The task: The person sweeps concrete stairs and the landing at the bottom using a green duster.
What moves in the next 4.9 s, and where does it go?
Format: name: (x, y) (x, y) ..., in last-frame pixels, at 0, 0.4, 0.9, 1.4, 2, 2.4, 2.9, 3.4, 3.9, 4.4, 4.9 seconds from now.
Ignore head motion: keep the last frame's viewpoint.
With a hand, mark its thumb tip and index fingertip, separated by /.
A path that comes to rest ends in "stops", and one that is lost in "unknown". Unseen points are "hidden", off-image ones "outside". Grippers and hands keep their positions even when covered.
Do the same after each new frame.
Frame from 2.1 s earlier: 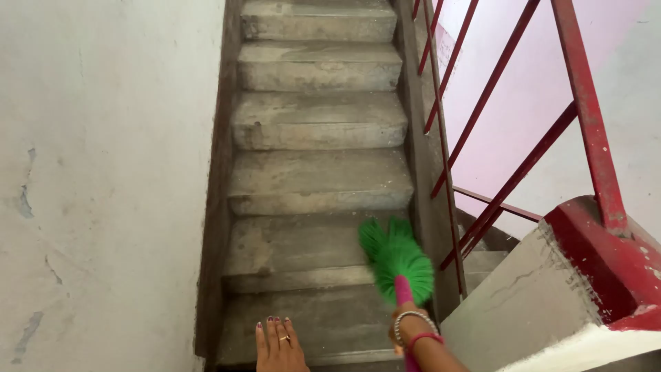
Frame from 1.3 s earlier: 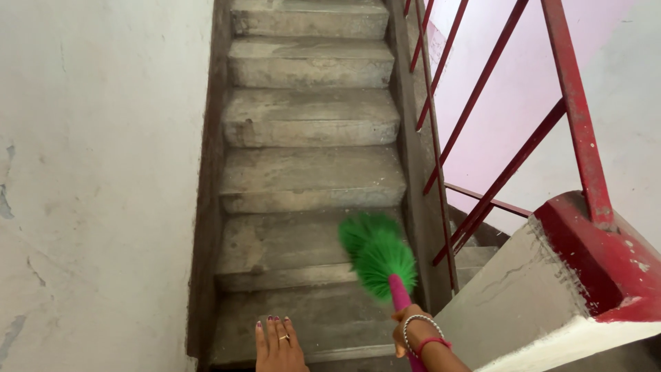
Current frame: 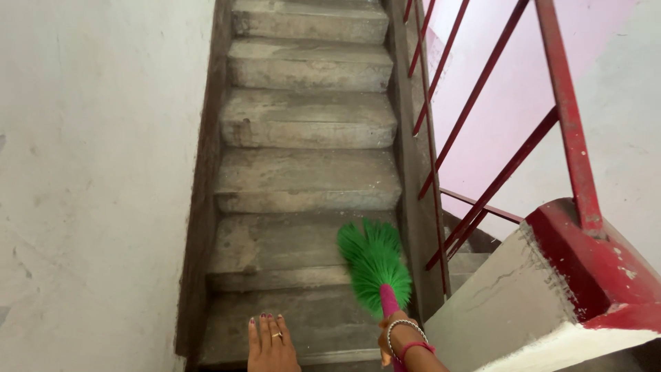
green duster with pink handle: (382, 279) (330, 273) (385, 268) (320, 274) (391, 267) (329, 275) (368, 270) (343, 274) (368, 272) (342, 264) (362, 272)
left hand: (288, 351)/(277, 318) (289, 342)/(275, 312) (295, 348)/(279, 310) (293, 347)/(275, 306) (285, 344)/(270, 308) (285, 349)/(270, 310) (290, 343)/(275, 304) (295, 335)/(279, 298) (290, 319)/(279, 279) (274, 311)/(260, 274) (290, 319)/(280, 280)
right hand: (366, 358)/(371, 326) (337, 363)/(338, 331) (384, 350)/(379, 319) (327, 363)/(325, 326) (397, 340)/(389, 311) (335, 361)/(333, 325) (380, 348)/(374, 316) (351, 347)/(356, 328) (381, 335)/(385, 325) (341, 326)/(348, 312) (371, 341)/(374, 325)

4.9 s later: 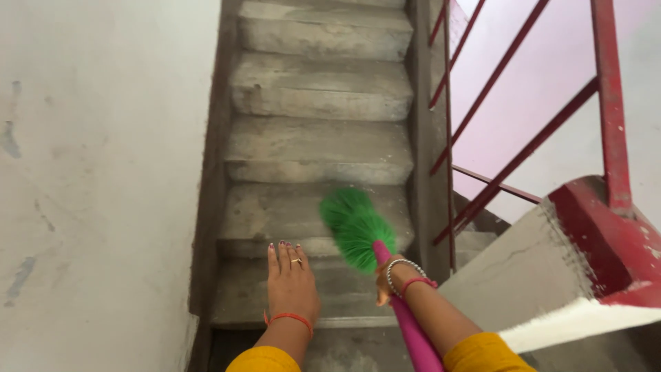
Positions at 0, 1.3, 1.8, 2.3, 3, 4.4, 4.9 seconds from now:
green duster with pink handle: (374, 242) (399, 243) (326, 239) (388, 245) (328, 244) (352, 238) (256, 238)
left hand: (305, 281)/(295, 244) (295, 274)/(286, 239) (288, 282)/(276, 245) (276, 290)/(266, 252) (263, 299)/(250, 258) (246, 307)/(230, 264) (218, 306)/(199, 268)
right hand: (381, 307)/(383, 292) (399, 309)/(404, 293) (334, 313)/(334, 279) (383, 309)/(389, 291) (337, 308)/(339, 279) (360, 311)/(359, 288) (268, 312)/(275, 286)

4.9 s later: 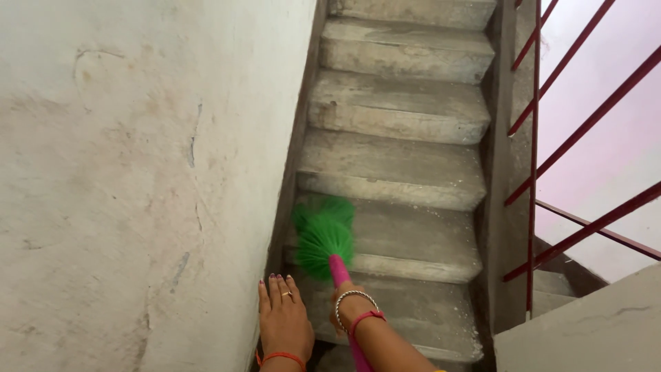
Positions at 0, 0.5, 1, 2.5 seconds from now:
green duster with pink handle: (332, 252) (412, 266) (339, 258) (372, 265)
left hand: (302, 316)/(286, 276) (322, 321)/(311, 280) (305, 320)/(290, 279) (320, 333)/(305, 291)
right hand: (341, 328)/(346, 303) (409, 345)/(409, 315) (347, 328)/(350, 307) (385, 346)/(384, 314)

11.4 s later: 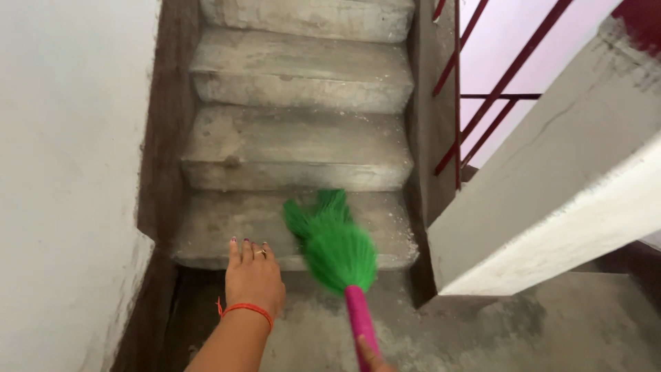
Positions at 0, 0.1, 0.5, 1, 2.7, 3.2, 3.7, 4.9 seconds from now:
green duster with pink handle: hidden (362, 266) (422, 247) (344, 263) (382, 267) (301, 268) (413, 268) (336, 269)
left hand: (276, 280)/(263, 242) (283, 282)/(270, 244) (296, 291)/(282, 252) (303, 298)/(283, 259) (259, 302)/(248, 262) (240, 303)/(229, 262) (244, 301)/(238, 263) (248, 304)/(243, 265)

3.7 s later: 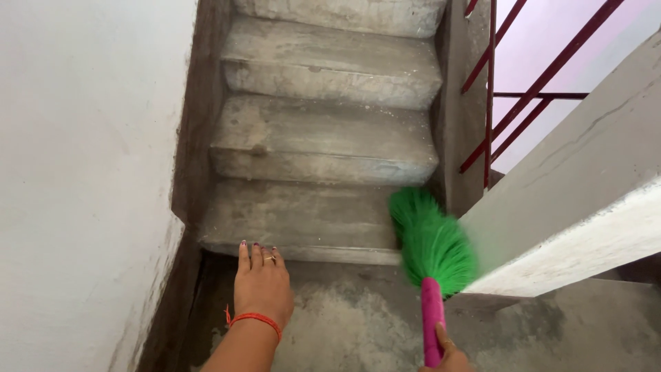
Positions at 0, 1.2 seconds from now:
green duster with pink handle: (434, 263) (356, 261)
right hand: (424, 365)/(436, 324) (368, 363)/(370, 335)

